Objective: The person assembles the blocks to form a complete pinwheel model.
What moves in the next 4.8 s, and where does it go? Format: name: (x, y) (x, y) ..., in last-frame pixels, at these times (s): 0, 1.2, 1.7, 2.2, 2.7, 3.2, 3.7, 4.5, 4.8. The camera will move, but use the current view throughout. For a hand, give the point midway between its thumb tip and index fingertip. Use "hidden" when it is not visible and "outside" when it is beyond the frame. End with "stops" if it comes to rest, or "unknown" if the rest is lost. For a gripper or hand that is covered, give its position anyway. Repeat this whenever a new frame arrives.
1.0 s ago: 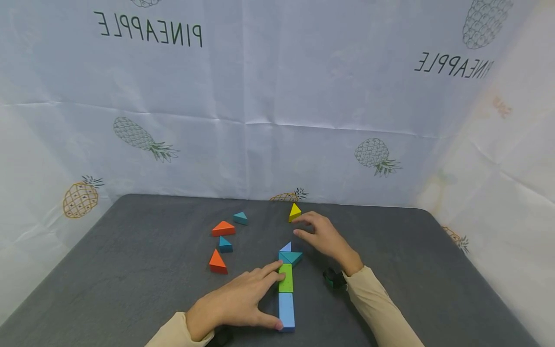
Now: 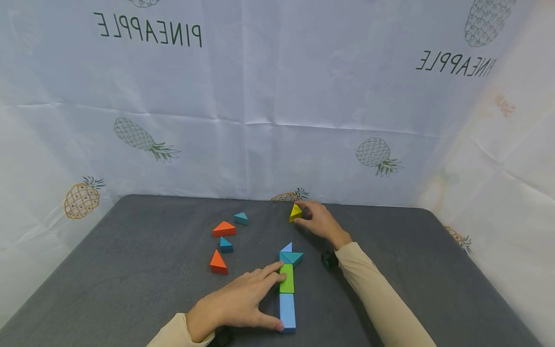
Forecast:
yellow triangular block: (296, 212) (296, 212) (296, 216) (293, 221) (291, 225) (290, 229) (289, 231) (286, 239) (285, 240)
right hand: (295, 213) (290, 216) (289, 220) (287, 225) (285, 229) (284, 233) (286, 233) (285, 236) (284, 237)

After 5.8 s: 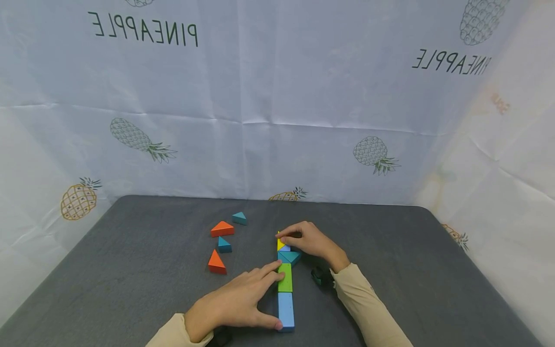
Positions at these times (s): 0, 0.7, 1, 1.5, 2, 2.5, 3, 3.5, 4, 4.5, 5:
right hand: (278, 241) (283, 242) (283, 241) (284, 240) (287, 234) (288, 244) (288, 245) unknown

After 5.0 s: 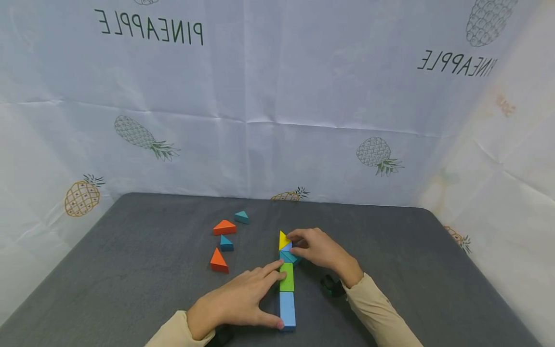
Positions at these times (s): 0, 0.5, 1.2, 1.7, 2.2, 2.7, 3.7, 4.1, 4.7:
light teal triangular block: (242, 217) (242, 217) (242, 217) (242, 217) (242, 217) (242, 217) (243, 220) (246, 223) (250, 230)
left hand: (287, 303) (288, 303) (277, 279) (260, 254) (247, 232) (243, 220) (245, 222) (246, 226) (251, 234)
right hand: (288, 248) (285, 257) (283, 256) (282, 259) (283, 264) stops

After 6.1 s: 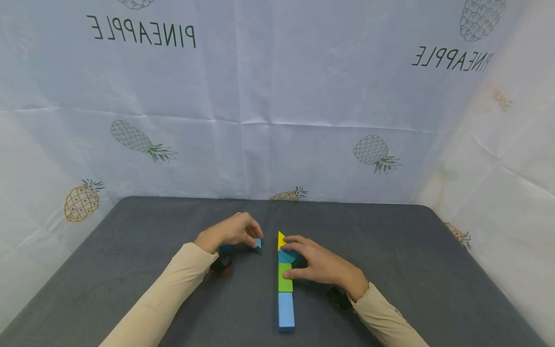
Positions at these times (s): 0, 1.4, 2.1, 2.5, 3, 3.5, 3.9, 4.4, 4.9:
light teal triangular block: (258, 244) (274, 246) stops
left hand: (258, 246) (273, 248) (274, 248) (269, 243) (257, 240) (244, 235) (235, 231) (225, 232) (225, 232)

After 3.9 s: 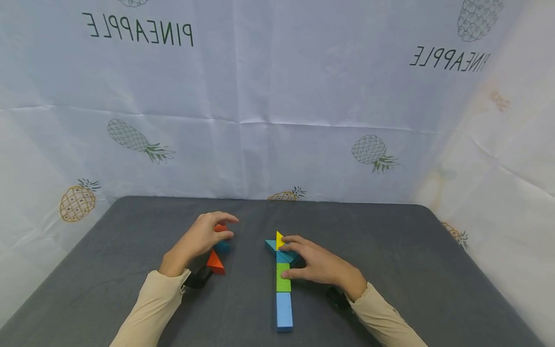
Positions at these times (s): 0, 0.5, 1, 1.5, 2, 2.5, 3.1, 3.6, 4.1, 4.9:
orange triangular block: (220, 229) (220, 229) (222, 232) (221, 233) (224, 237) (228, 239) (235, 244) (243, 248) (248, 250) (258, 252)
left hand: (233, 231) (223, 232) (223, 232) (219, 233) (221, 236) (224, 241) (232, 246) (240, 250) (246, 253) (255, 255)

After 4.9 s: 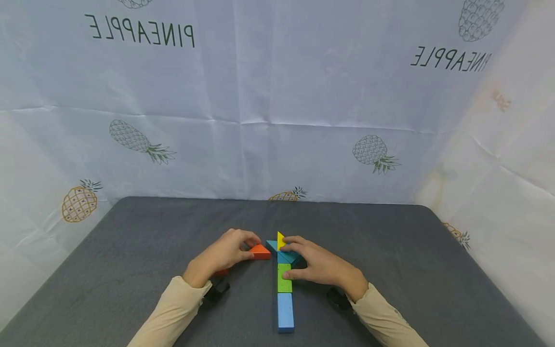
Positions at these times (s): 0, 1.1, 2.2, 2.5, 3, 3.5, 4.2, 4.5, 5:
left hand: (256, 255) (262, 253) (264, 251) (263, 251) (261, 249) (252, 246) (235, 246) (230, 248) (221, 252)

